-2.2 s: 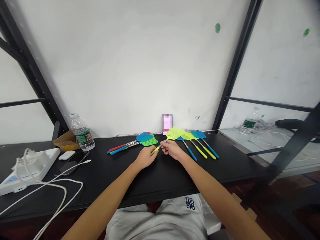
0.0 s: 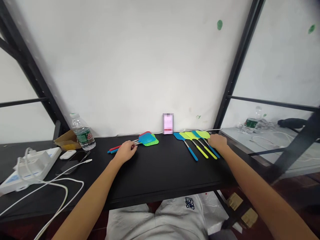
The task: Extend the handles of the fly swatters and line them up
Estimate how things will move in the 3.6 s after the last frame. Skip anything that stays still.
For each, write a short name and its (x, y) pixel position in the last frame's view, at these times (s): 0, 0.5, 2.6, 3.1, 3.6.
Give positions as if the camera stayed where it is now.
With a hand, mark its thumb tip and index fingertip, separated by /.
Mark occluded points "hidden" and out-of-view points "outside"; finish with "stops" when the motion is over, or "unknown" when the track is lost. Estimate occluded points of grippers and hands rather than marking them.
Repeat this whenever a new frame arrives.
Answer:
blue fly swatter head: (147, 139) (146, 138) (169, 130) (168, 133) (168, 133)
blue fly swatter handle grip: (115, 151) hidden (155, 158) (147, 163) (148, 166)
metal fly swatter rod: (135, 143) (133, 143) (162, 145) stops
left hand: (136, 146)/(135, 149) (131, 146)/(130, 145) unknown

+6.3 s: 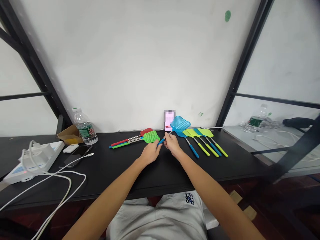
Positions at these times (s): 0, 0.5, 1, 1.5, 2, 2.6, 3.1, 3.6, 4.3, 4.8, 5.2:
blue fly swatter head: (181, 124) (181, 122) (184, 120) (189, 125) (190, 124) (189, 121) (190, 118) (187, 123) (187, 119) (192, 124) (183, 124)
blue fly swatter handle grip: (161, 142) (164, 141) (166, 140) (172, 145) (171, 145) (170, 146) (170, 144) (169, 145) (167, 145) (155, 143) (151, 144)
metal fly swatter rod: (169, 135) (171, 132) (173, 130) hidden hidden hidden hidden hidden hidden (170, 145) (166, 148)
left hand: (162, 145)/(160, 148) (165, 142)/(163, 148) (168, 143)/(164, 149) (173, 146)/(168, 152) stops

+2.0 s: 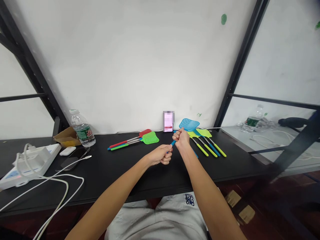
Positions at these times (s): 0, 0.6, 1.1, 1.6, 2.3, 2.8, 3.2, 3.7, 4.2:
blue fly swatter head: (189, 125) (188, 122) (189, 119) (186, 124) (187, 120) (191, 125) (182, 125) (175, 129) (172, 129)
blue fly swatter handle grip: (171, 146) (170, 147) (170, 146) (169, 146) (167, 147) (155, 144) (151, 146) hidden hidden
metal fly swatter rod: hidden hidden hidden hidden hidden (170, 146) (166, 149) (157, 153) (156, 149)
right hand: (182, 127)/(181, 132) (183, 123)/(182, 130) (182, 122)/(180, 130) (179, 127)/(177, 133) (182, 122)/(179, 129) (185, 127)/(182, 132) (175, 128)/(172, 135) (165, 133)/(165, 139) (166, 131)/(164, 137)

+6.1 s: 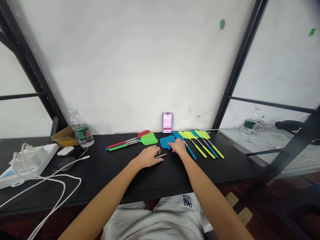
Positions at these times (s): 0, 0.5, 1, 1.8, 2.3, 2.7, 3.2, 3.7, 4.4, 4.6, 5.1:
blue fly swatter handle grip: (144, 152) (144, 152) (144, 152) (149, 150) (148, 148) (150, 145) (149, 143) (148, 140) (153, 145) stops
metal fly swatter rod: (159, 156) (151, 154) (151, 154) (151, 154) (151, 154) (151, 154) (148, 159) (156, 147) (171, 137) stops
left hand: (163, 160)/(159, 156) (156, 149)/(153, 150) (141, 142)/(135, 147) (151, 153)/(147, 152) (150, 149)/(147, 152) (150, 148)/(150, 148) (151, 145)/(149, 146) (150, 140)/(149, 146) (155, 145)/(155, 148) stops
right hand: (169, 144)/(173, 144) (172, 142)/(174, 145) (173, 143)/(173, 147) (172, 143)/(172, 147) (171, 142)/(172, 147) (153, 147)/(158, 150) (151, 156)/(155, 156) (166, 136)/(167, 140) (184, 130)/(178, 134) (181, 131)/(177, 135) (180, 130)/(176, 135)

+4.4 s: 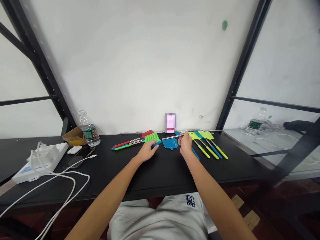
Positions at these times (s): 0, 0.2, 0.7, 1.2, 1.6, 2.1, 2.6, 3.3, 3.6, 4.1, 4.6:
blue fly swatter head: (170, 143) (170, 143) (170, 143) (170, 143) (170, 143) (170, 143) (170, 143) (170, 143) (170, 143) (167, 141) (179, 130)
blue fly swatter handle grip: (157, 144) (156, 145) (156, 144) (157, 146) (163, 147) (159, 148) (158, 147) hidden hidden hidden hidden
metal fly swatter rod: (174, 137) (173, 136) (173, 137) (170, 138) (170, 135) (158, 133) (157, 134) (157, 134) (154, 133) (157, 138) (164, 140)
left hand: (159, 145)/(158, 147) (159, 146)/(158, 148) (158, 145)/(158, 148) (160, 147)/(159, 150) (165, 148)/(163, 152) (165, 151)/(162, 154) (163, 151)/(161, 154) (164, 150)/(161, 152) (160, 139)/(158, 146) (161, 142)/(159, 145) (164, 146)/(163, 150)
right hand: (187, 130)/(181, 134) (184, 131)/(180, 135) (183, 131)/(179, 135) (173, 132)/(171, 138) (173, 135)/(169, 138) (161, 134)/(159, 138) (158, 134)/(157, 139) (158, 137)/(157, 142) (167, 138)/(170, 139) (167, 146)/(174, 144) (175, 130)/(177, 134)

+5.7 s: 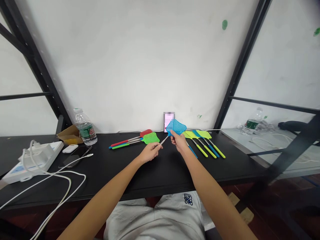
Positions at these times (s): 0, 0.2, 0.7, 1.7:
right hand: (170, 131)/(172, 136) (168, 132)/(170, 137) (166, 133)/(170, 140) (165, 132)/(166, 137)

